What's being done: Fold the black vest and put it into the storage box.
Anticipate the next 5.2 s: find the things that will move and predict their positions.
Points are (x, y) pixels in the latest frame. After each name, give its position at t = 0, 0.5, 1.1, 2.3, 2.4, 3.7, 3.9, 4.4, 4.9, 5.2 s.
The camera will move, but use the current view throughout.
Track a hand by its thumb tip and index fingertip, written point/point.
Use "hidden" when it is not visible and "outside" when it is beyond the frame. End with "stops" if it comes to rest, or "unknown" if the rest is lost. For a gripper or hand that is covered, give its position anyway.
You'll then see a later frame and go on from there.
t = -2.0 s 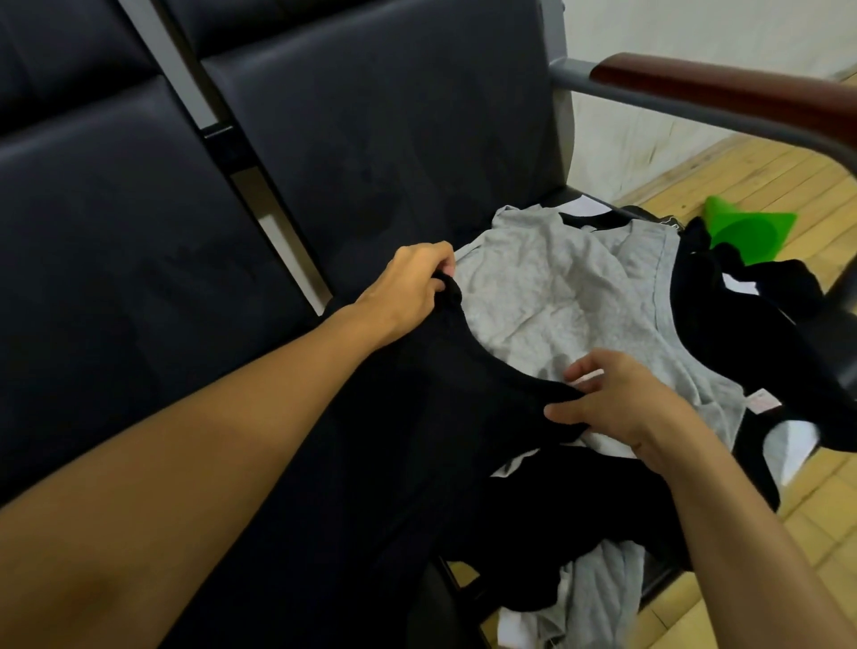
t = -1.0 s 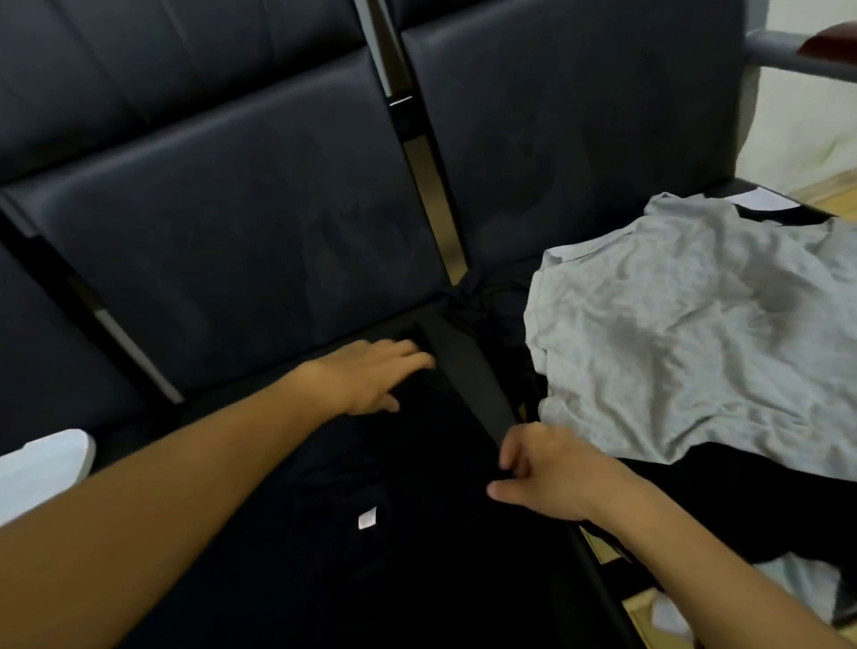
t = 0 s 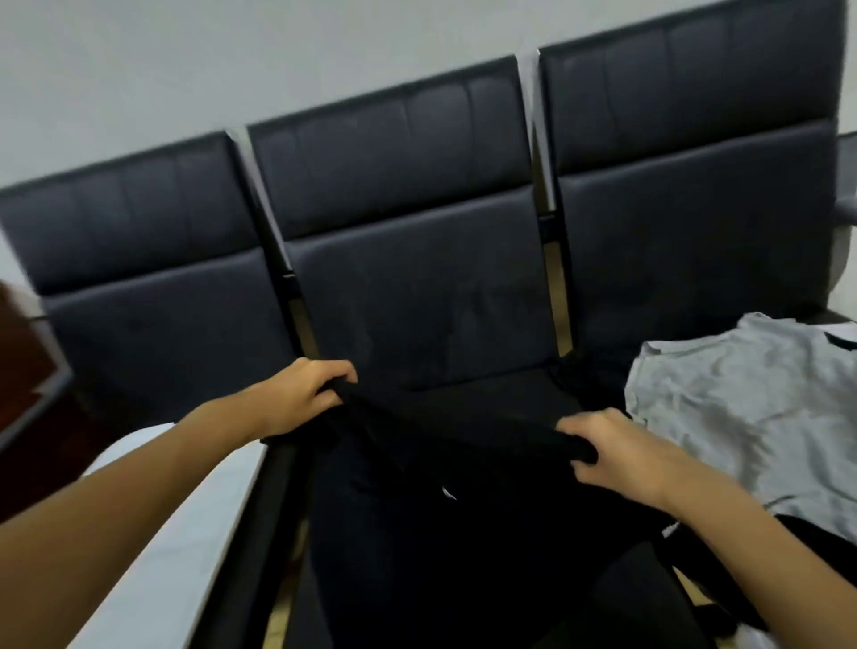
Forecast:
black vest: (449, 522) outside outside (462, 521) (455, 518) (530, 620) (551, 579) (425, 567) (436, 632) outside
left hand: (338, 395)/(353, 397) outside outside (349, 398)/(354, 401) (341, 397)/(345, 398) (585, 511)/(583, 493) (588, 455)/(604, 442) (316, 515)/(331, 524) (465, 564)/(478, 534) (316, 648)/(306, 615)
right hand: (573, 466)/(554, 458) (621, 185)/(550, 222) (840, 476)/(818, 494) (519, 360)/(518, 363) (518, 355)/(514, 355) (639, 586)/(655, 553) (653, 533)/(648, 522) (387, 628)/(378, 638) (483, 603)/(490, 568) (392, 610)/(373, 606)

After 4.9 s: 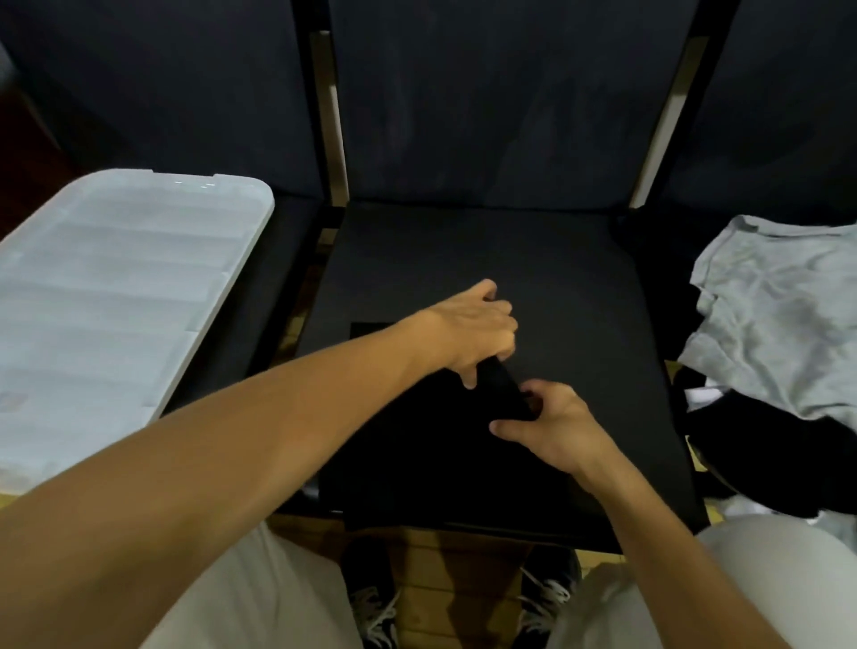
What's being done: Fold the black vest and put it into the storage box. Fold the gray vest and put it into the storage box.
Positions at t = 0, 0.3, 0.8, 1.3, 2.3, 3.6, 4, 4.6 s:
black vest: (435, 435) (362, 454) outside outside hidden hidden hidden hidden
gray vest: (783, 321) (783, 321) hidden hidden hidden (753, 325) (559, 324) (445, 359)
black vest: hidden hidden hidden hidden hidden (633, 353) (562, 443) (488, 502)
left hand: (475, 386)/(495, 363) (320, 421)/(313, 388) outside outside (179, 485)/(182, 498) (820, 305)/(815, 311) (514, 348)/(457, 379) (234, 242)/(251, 285)
right hand: (490, 423)/(501, 395) (415, 406)/(393, 398) outside outside (182, 455)/(169, 479) outside (806, 318)/(773, 323) (661, 368)/(655, 381)

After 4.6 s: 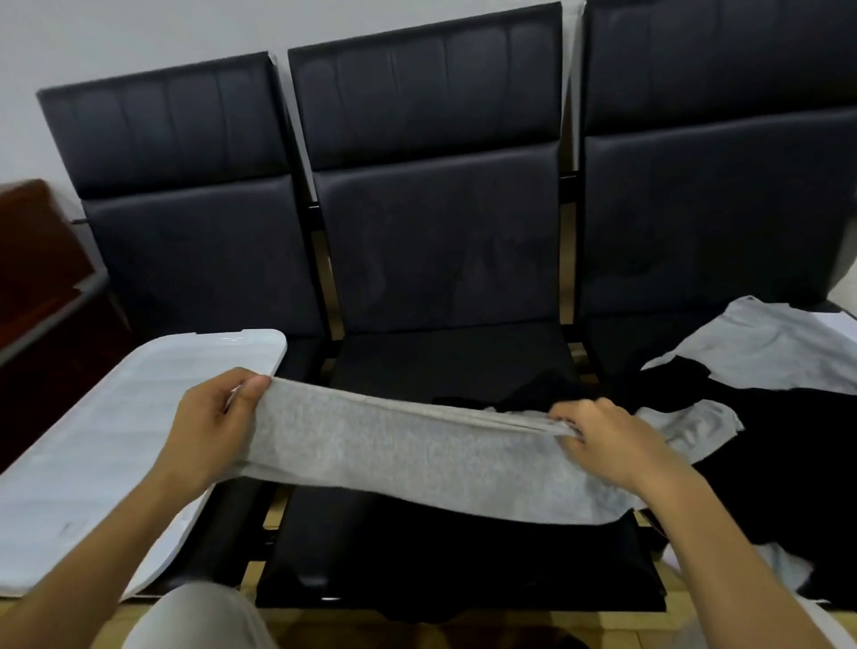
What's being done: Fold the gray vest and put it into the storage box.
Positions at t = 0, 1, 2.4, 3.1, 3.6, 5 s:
gray vest: (435, 458) (412, 404) (419, 415) (423, 443) (433, 463) (534, 448)
black vest: (449, 555) (720, 406) stops
left hand: (261, 378)/(270, 403) (326, 519)/(328, 521) (401, 526)/(412, 501) (379, 524)/(385, 548) (408, 525)/(401, 520) (609, 306)/(607, 298)
right hand: (562, 430)/(560, 440) (519, 575)/(505, 509) (560, 399)/(561, 378) (524, 534)/(516, 525) (557, 460)/(568, 421) (679, 435)/(735, 455)

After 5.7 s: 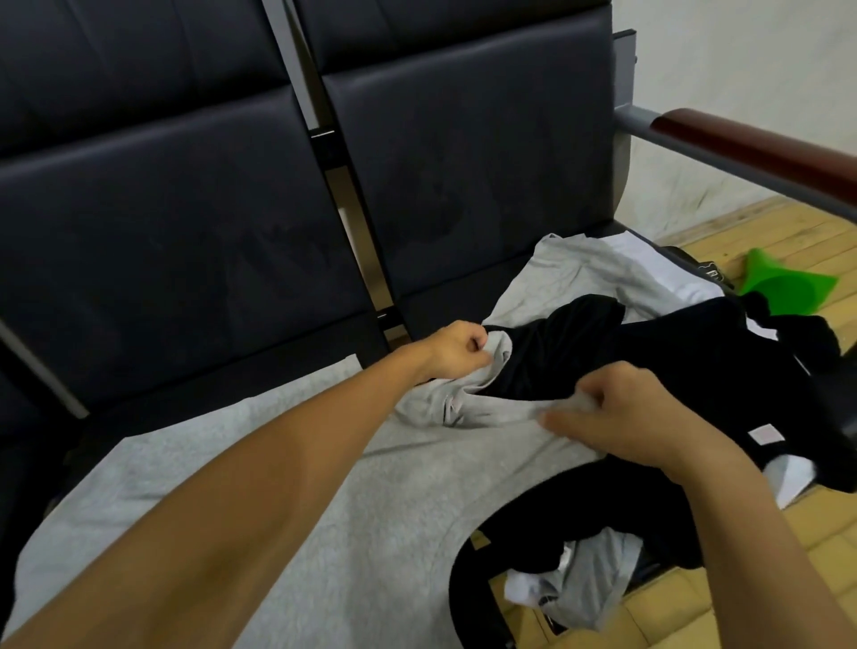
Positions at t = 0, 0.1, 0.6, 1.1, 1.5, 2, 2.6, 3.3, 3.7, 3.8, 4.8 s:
gray vest: (355, 522) (359, 520) (386, 511) (246, 547) (309, 556) (294, 553) (98, 624) hidden hidden hidden hidden
left hand: (487, 354)/(478, 359) (486, 317)/(486, 324) (503, 293)/(496, 304) (367, 317)/(385, 320) (381, 397)/(422, 386) (383, 408)/(402, 403) outside unknown
right hand: (537, 413)/(583, 430) (547, 423)/(611, 437) (548, 407)/(607, 413) (364, 471)/(351, 431) (439, 584)/(451, 537) (414, 557)/(409, 536) (350, 461)/(336, 455) outside unknown

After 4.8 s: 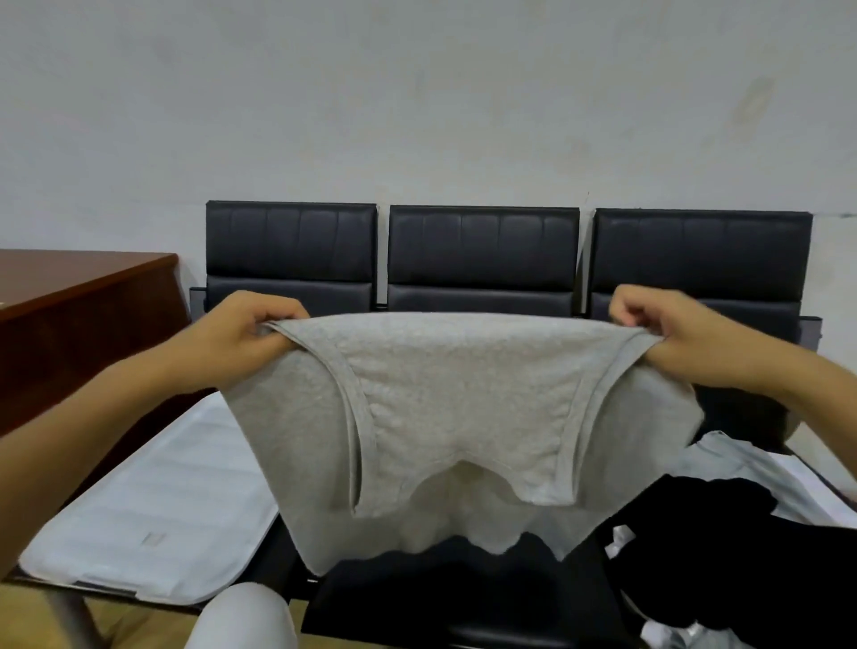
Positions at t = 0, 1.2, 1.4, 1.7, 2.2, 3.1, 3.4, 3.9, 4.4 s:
gray vest: (462, 428) (469, 505) (471, 487) (474, 525) (497, 544) (427, 504) (413, 536) (383, 497) outside
left hand: (321, 334)/(324, 347) (404, 398)/(407, 401) (400, 413)/(406, 412) (378, 573)/(397, 543) (532, 493)/(542, 474) (365, 445)/(384, 454) (416, 485)/(447, 468) (333, 489)/(335, 479) outside
right hand: (611, 345)/(635, 339) (536, 406)/(529, 408) (541, 425)/(532, 421) (576, 569)/(556, 542) (577, 559)/(608, 555) (403, 513)/(404, 524) (447, 527)/(460, 515) (409, 487)/(415, 484) outside

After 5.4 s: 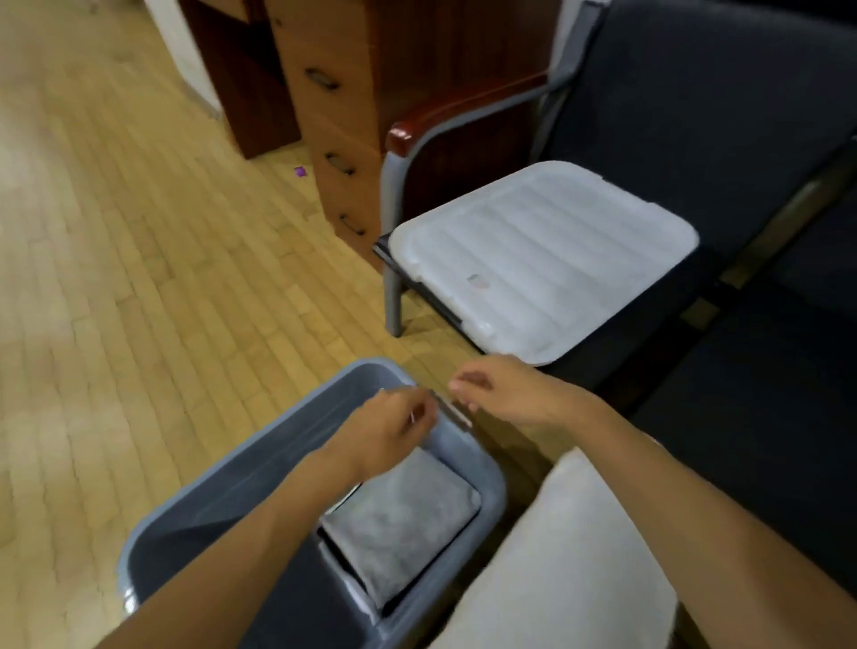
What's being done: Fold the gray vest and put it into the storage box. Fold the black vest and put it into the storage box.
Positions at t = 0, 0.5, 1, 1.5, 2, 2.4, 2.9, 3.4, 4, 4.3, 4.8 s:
black vest: outside outside outside outside (797, 506) (800, 548) (794, 523) (853, 510) outside outside outside
left hand: (434, 412)/(425, 429) outside outside outside (790, 356)/(802, 360) (754, 453)/(744, 428) (789, 434)/(806, 399) outside (853, 352)/(853, 344) outside outside
right hand: (449, 384)/(453, 400) outside outside outside outside outside outside outside outside outside outside

